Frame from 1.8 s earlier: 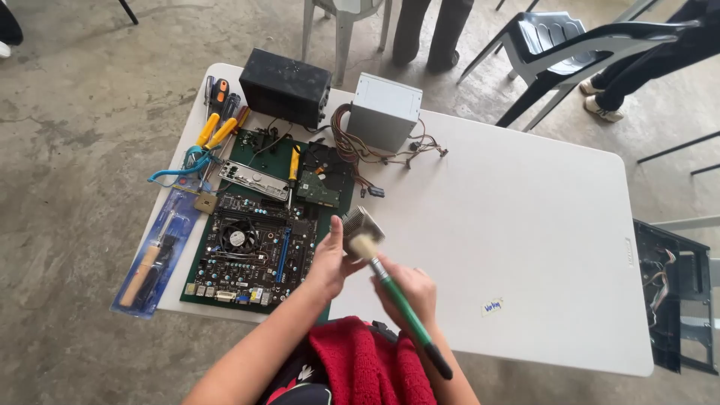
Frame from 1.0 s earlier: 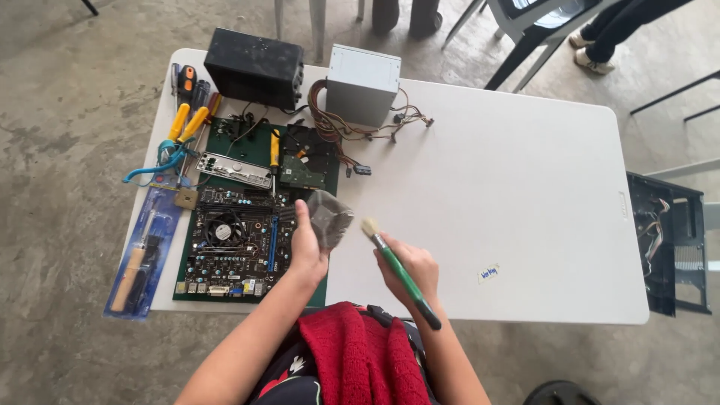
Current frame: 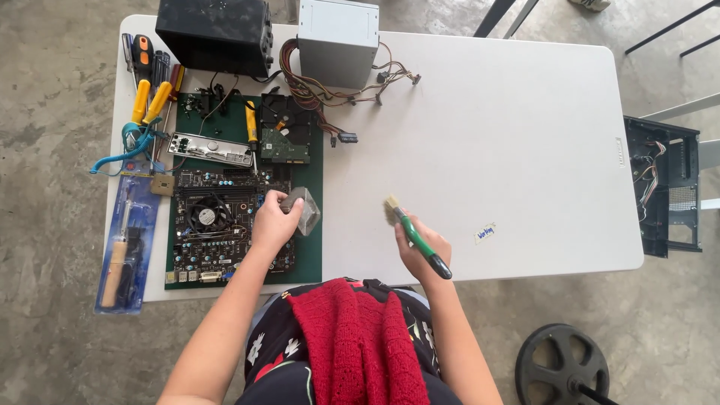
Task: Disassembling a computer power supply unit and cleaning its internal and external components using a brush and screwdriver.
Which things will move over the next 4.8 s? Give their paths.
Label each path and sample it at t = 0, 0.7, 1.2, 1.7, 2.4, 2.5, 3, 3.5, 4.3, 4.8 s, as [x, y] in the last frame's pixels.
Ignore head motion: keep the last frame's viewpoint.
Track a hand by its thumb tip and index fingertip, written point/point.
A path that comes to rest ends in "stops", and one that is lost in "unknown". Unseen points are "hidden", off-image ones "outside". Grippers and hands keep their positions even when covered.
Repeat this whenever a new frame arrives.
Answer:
square finned metal heatsink: [303, 210] [289, 205] stops
green-handled paintbrush: [416, 237] [510, 241] [559, 270] [562, 229] [576, 225] [576, 225] [576, 225] [576, 225] [487, 191] [475, 198]
grey power supply unit with cables: [338, 42] [338, 42] [335, 45] [400, 12] [412, 175] [419, 183] [416, 193] [444, 214] [438, 214] [436, 215]
left hand: [301, 202]/[288, 201] [320, 109]/[317, 66] [346, 68]/outside [406, 7]/outside [416, 182]/[410, 200] [424, 196]/[425, 211] [453, 234]/[459, 245] [424, 198]/[403, 177] [406, 195]/[402, 176] [404, 195]/[402, 176]
right hand: [398, 225]/[401, 215] [491, 243]/[506, 240] [542, 273]/[547, 274] [543, 236]/[560, 227] [488, 222]/[487, 208] [464, 216]/[468, 200] [460, 196]/[460, 188] [521, 188]/[548, 174] [476, 198]/[484, 193] [465, 196]/[465, 187]

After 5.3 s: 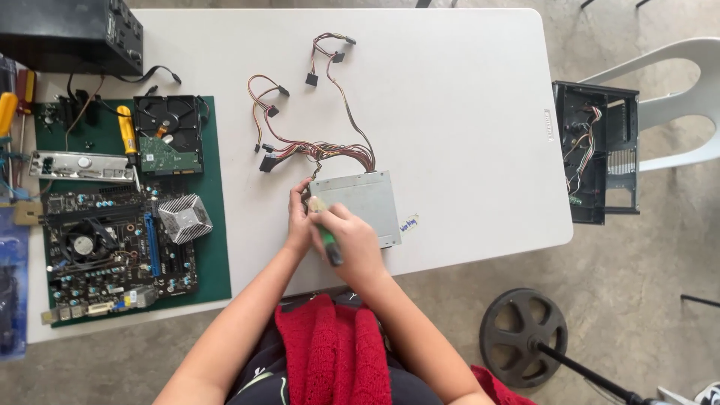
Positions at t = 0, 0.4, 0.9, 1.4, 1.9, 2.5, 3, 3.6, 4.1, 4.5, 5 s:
green-handled paintbrush: [326, 234] [324, 272] [310, 313] [341, 328] [442, 243] [470, 249] [452, 234] [388, 279] [415, 259] [416, 255] [387, 250]
grey power supply unit with cables: [358, 211] [357, 210] [355, 213] [354, 214] [357, 216] [357, 222] [335, 240] [319, 233] [325, 238] [344, 239] [336, 236]
left hand: [313, 200]/[308, 180] [321, 200]/[314, 181] [318, 195]/[312, 178] [316, 200]/[318, 175] [331, 210]/[326, 175] [382, 213]/[363, 171] [355, 208]/[351, 204] [305, 192]/[299, 186] [332, 201]/[322, 192] [363, 209]/[356, 201] [290, 217]/[294, 217]
right hand: [312, 231]/[313, 225] [311, 260]/[309, 250] [298, 297]/[298, 294] [352, 297]/[354, 294] [425, 221]/[438, 224] [475, 239]/[469, 238] [476, 229]/[458, 230] [371, 280]/[372, 282] [404, 250]/[405, 257] [406, 265]/[402, 244] [365, 243]/[379, 217]

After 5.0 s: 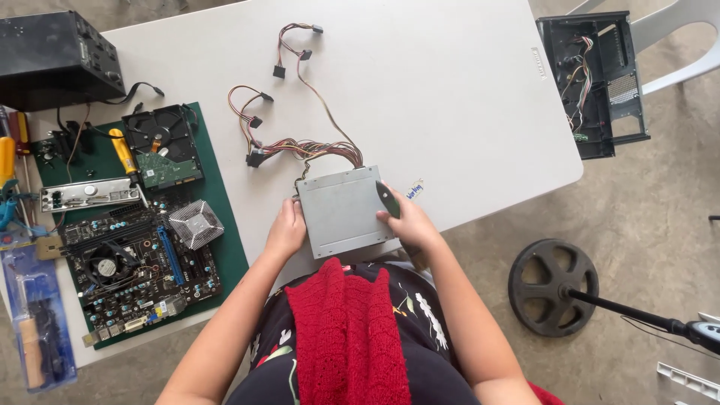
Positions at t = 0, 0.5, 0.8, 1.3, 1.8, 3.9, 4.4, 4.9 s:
green-handled paintbrush: [396, 214] [397, 205] [403, 189] [358, 153] [392, 169] [421, 203] stops
grey power supply unit with cables: [344, 211] [340, 188] [366, 183] [368, 189] [371, 186] [337, 207] [324, 210] [324, 210]
left hand: [296, 202]/[300, 203] [327, 171]/[299, 151] [358, 178]/[337, 148] [337, 160]/[338, 141] [336, 165]/[341, 149] [313, 197]/[294, 176] [254, 211]/[252, 195] [143, 230]/[141, 223]
right hand: [373, 212]/[383, 184] [374, 189]/[377, 176] [388, 183]/[395, 171] [345, 162]/[353, 153] [377, 172]/[381, 170] unknown

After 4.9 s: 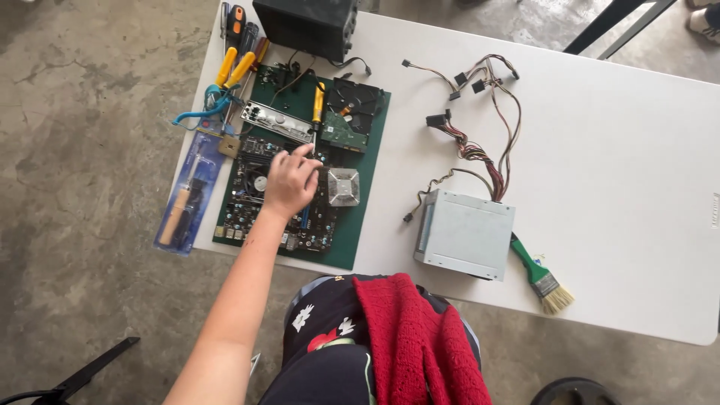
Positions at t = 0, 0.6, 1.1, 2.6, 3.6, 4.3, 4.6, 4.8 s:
yellow-handled screwdriver: [317, 114] [317, 114] [317, 114] [453, 174] [456, 173] [438, 174] [432, 174] [433, 166]
left hand: [316, 171]/[319, 165] [257, 98]/[263, 88] [269, 98]/[265, 99] [443, 192]/[448, 188] [443, 190]/[443, 187] [453, 190]/[455, 189] [459, 184]/[448, 181] [460, 183]/[451, 174]

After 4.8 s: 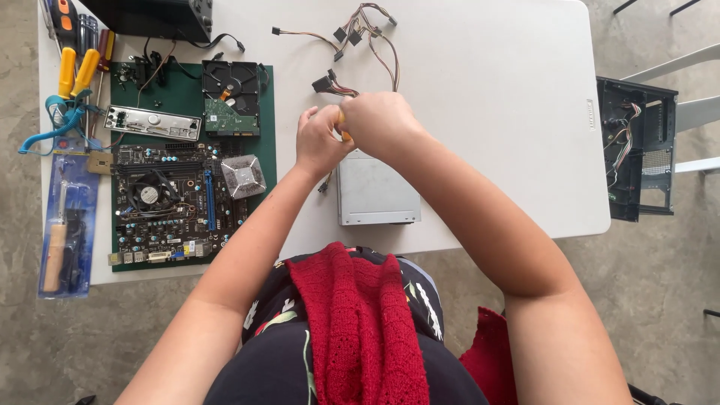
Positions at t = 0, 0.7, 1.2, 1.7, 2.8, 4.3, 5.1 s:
yellow-handled screwdriver: [343, 130] [348, 127] [355, 137] [352, 138] [352, 143] [359, 98] [359, 98]
left hand: [358, 139]/[346, 132] [357, 144]/[348, 136] [361, 148]/[357, 139] [359, 153]/[357, 146] [368, 154]/[360, 140] [342, 155]/[337, 155] [100, 78]/[112, 80]
right hand: [353, 132]/[360, 123] [343, 127]/[354, 108] [364, 149]/[357, 123] [366, 150]/[354, 125] [355, 136]/[366, 119] [338, 150]/[330, 138] [364, 192]/[372, 159]

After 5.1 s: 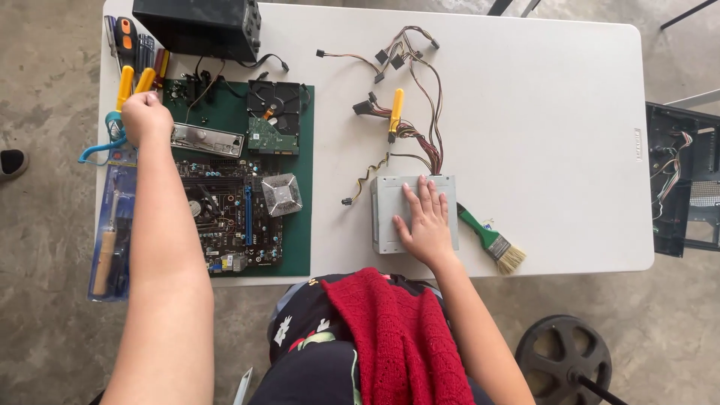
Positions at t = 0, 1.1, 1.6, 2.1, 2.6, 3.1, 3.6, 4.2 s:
yellow-handled screwdriver: [395, 120] [393, 120] [465, 162] [473, 165] [474, 171] [470, 164] [466, 157] hidden
left hand: [150, 94]/[160, 95] [391, 148]/[386, 142] [439, 175]/[441, 167] [454, 177]/[457, 172] [452, 175]/[450, 173] [457, 185]/[466, 167] [451, 160]/[451, 159] [470, 179]/[463, 166]
right hand: [395, 217]/[405, 185] [390, 219]/[401, 185] [466, 184]/[502, 142] [487, 165]/[500, 149] [477, 167]/[481, 154] [462, 167]/[471, 171] [454, 158]/[477, 149] [493, 187]/[479, 174]

